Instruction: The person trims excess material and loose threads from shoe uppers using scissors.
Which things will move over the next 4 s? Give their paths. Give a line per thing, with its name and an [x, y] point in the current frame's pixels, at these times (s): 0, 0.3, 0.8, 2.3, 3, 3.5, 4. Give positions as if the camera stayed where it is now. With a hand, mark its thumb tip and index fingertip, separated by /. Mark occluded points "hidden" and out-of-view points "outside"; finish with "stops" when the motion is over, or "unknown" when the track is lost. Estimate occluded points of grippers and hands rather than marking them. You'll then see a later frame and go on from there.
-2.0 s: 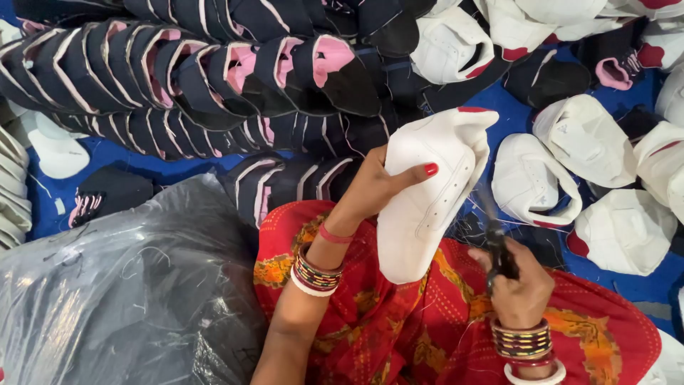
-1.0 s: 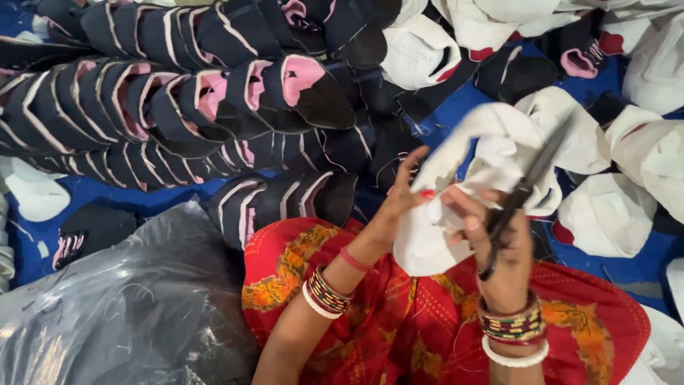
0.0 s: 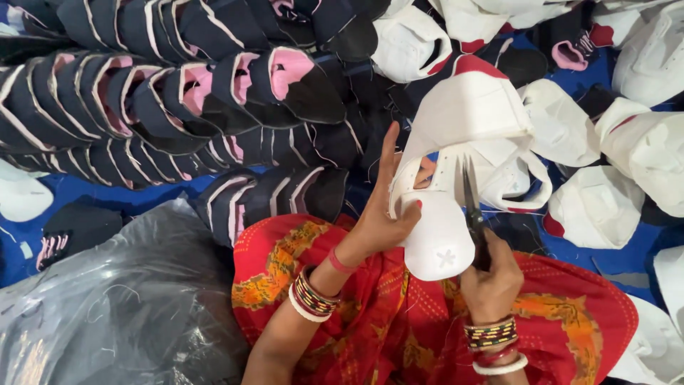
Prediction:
black-handled scissors: [474, 217] [469, 211] [474, 220] [481, 204] [510, 221] [543, 205] [549, 213]
white shoe upper with red heel: [460, 160] [457, 162] [468, 167] [457, 172] [411, 147] [436, 197] [440, 187]
left hand: [413, 206]/[391, 125] [415, 212]/[390, 134] [424, 222]/[399, 149] [413, 216]/[391, 137] [375, 159]/[384, 151] [372, 164]/[380, 139] [394, 180]/[395, 150]
right hand: [467, 248]/[484, 228] [454, 238]/[477, 219] [460, 238]/[482, 220] [473, 223]/[486, 208] [475, 243]/[480, 236] [502, 226]/[506, 210] [497, 231]/[508, 214]

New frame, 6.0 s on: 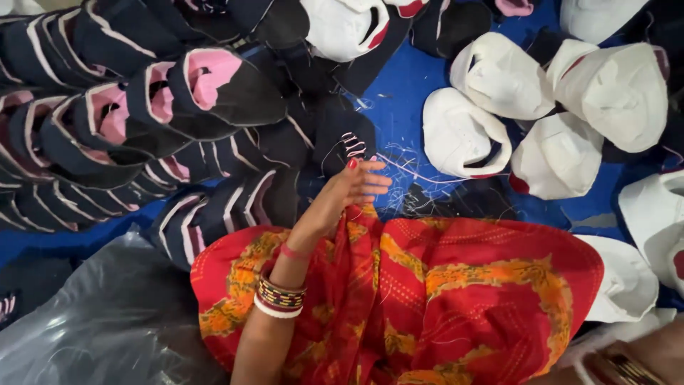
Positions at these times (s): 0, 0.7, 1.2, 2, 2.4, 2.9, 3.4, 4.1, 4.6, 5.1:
black-handled scissors: hidden [529, 114] [459, 205] [421, 199] [423, 198] [426, 207] [423, 205] [473, 128] [470, 164] [419, 191]
white shoe upper with red heel: [464, 134] [460, 122] [417, 120] [351, 179] [351, 183] [345, 180] [341, 178] [366, 173] [341, 145] [343, 130]
left hand: [354, 165]/[382, 166] [382, 193]/[388, 181] [390, 203]/[386, 172] [312, 151]/[328, 133] [321, 152]/[337, 136] [305, 148]/[322, 130] [314, 148]/[328, 130] [372, 190]/[358, 137] [300, 155]/[337, 141] [341, 192]/[332, 148]
right hand: outside [503, 142]/[526, 137] [436, 185]/[434, 166] [425, 223]/[440, 200] [426, 219]/[440, 198] [427, 222]/[441, 204] [422, 224]/[433, 203] [423, 163]/[449, 151] [420, 202]/[433, 173] [412, 216]/[435, 194]

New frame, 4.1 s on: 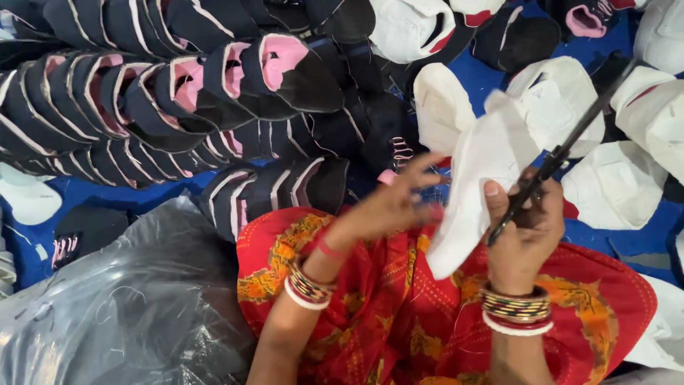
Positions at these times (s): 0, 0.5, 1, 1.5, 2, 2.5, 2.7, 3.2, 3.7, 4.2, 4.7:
black-handled scissors: [550, 164] [543, 198] [475, 215] [465, 204] [468, 202] [470, 194] [475, 217] [510, 225] [550, 263] [544, 268] [557, 272]
white shoe upper with red heel: [481, 182] [425, 154] [447, 140] [464, 141] [460, 138] [469, 141] [455, 124] [463, 140] [518, 169] [498, 178] [496, 202]
left hand: [429, 204]/[425, 151] [370, 157]/[404, 151] [407, 199]/[405, 156] [423, 222]/[403, 148] [420, 221]/[397, 150] [429, 222]/[406, 152] [414, 193]/[398, 137] [410, 190]/[427, 152] [428, 204]/[401, 119] [377, 182]/[397, 166] [417, 222]/[425, 161]
right hand: [491, 189]/[518, 182] [482, 225]/[500, 199] [462, 239]/[491, 221] [450, 224]/[474, 208] [447, 221]/[473, 207] [457, 212]/[474, 198] [451, 229]/[464, 220] [490, 240]/[483, 225] [560, 233]/[553, 216] [545, 237]/[539, 219] [556, 241]/[549, 231]

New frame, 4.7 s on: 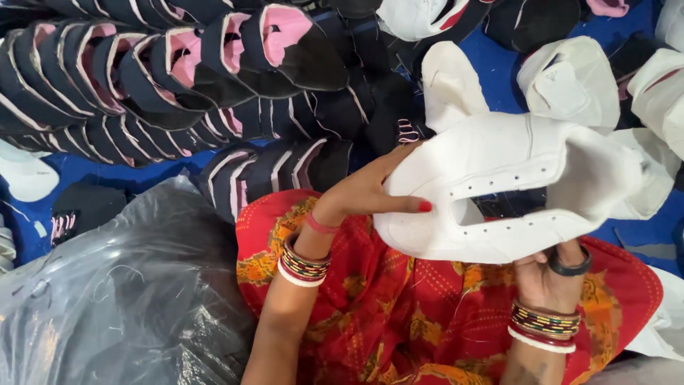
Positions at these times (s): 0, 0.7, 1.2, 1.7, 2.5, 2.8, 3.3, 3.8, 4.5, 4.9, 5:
black-handled scissors: [566, 260] [556, 237] [528, 221] [548, 218] [590, 212] [586, 245] [547, 211] [498, 239] [513, 235] [560, 185] [586, 168]
white shoe upper with red heel: [504, 187] [455, 213] [453, 211] hidden hidden hidden hidden hidden hidden hidden hidden
white shoe upper with red heel: [453, 86] [453, 86] [453, 86] [481, 96] [505, 161] [515, 205] [440, 169] [439, 143] [459, 122] [468, 227] [474, 203]
left hand: [421, 207]/[431, 144] [414, 191]/[428, 185] [422, 190]/[415, 187] [474, 156]/[494, 128] [445, 172]/[457, 141] [402, 178]/[404, 159] [425, 208]/[425, 177] [429, 172]/[418, 150] [416, 188]/[423, 144] [422, 221]/[451, 209] [434, 220]/[459, 190]
right hand: [566, 228]/[559, 218] [511, 253]/[528, 237] [504, 249]/[514, 243] outside [575, 218]/[549, 204] [543, 239]/[558, 215] [520, 244]/[551, 218] [476, 263]/[520, 244] [499, 261]/[484, 248] [519, 213]/[559, 189] [554, 195]/[583, 181]

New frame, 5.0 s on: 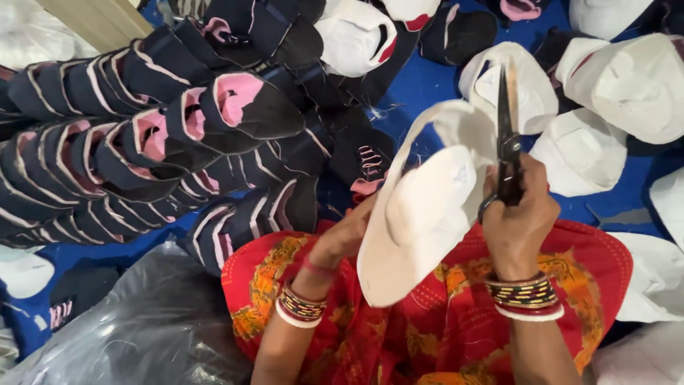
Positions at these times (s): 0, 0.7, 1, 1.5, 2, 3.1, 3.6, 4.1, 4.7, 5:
black-handled scissors: [508, 148] [544, 138] [510, 203] [483, 206] [500, 210] [469, 230] [475, 226] [508, 185] [523, 184] [557, 177]
white shoe upper with red heel: [425, 201] [439, 190] [392, 163] [395, 168] [385, 160] [378, 140] [404, 130] [446, 153] [455, 160] [472, 181]
left hand: [389, 224]/[410, 192] [384, 205]/[418, 210] [333, 185]/[371, 195] [324, 189]/[367, 202] [331, 177]/[370, 187] [326, 179]/[369, 151] [413, 218]/[384, 150] [439, 227]/[442, 200] [445, 232]/[451, 198] [407, 196]/[392, 161]
right hand: [489, 177]/[509, 160] [518, 164]/[543, 155] [487, 223]/[523, 201] [458, 221]/[495, 207] [472, 224]/[504, 212] [441, 263]/[458, 243] [429, 250]/[451, 220] [472, 197]/[485, 183] [490, 202]/[507, 175] [520, 206]/[525, 182]

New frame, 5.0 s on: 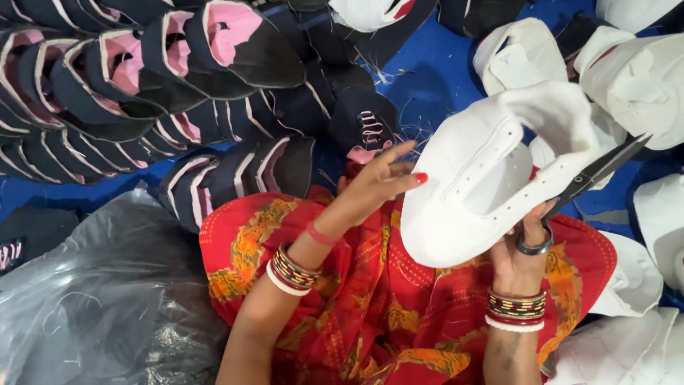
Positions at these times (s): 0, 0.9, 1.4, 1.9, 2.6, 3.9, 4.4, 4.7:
black-handled scissors: [579, 184] [524, 93] [505, 63] [545, 85] [498, 189] [424, 200] [428, 188] [424, 182]
white shoe upper with red heel: [519, 58] [519, 58] [548, 59] [475, 122] [469, 169] [342, 138] [344, 132] [346, 140]
left hand: [422, 180]/[409, 138] [414, 179]/[425, 158] [395, 163]/[404, 144] [396, 142]/[392, 107] [366, 177]/[388, 154] [353, 133]/[352, 111] [353, 133]/[350, 109] [358, 137]/[357, 117]
right hand: [536, 208]/[542, 184] outside [486, 87]/[504, 80] [515, 118]/[534, 106] [492, 182]/[492, 161] [436, 226]/[438, 193] [421, 224]/[437, 183] [418, 218]/[436, 176]

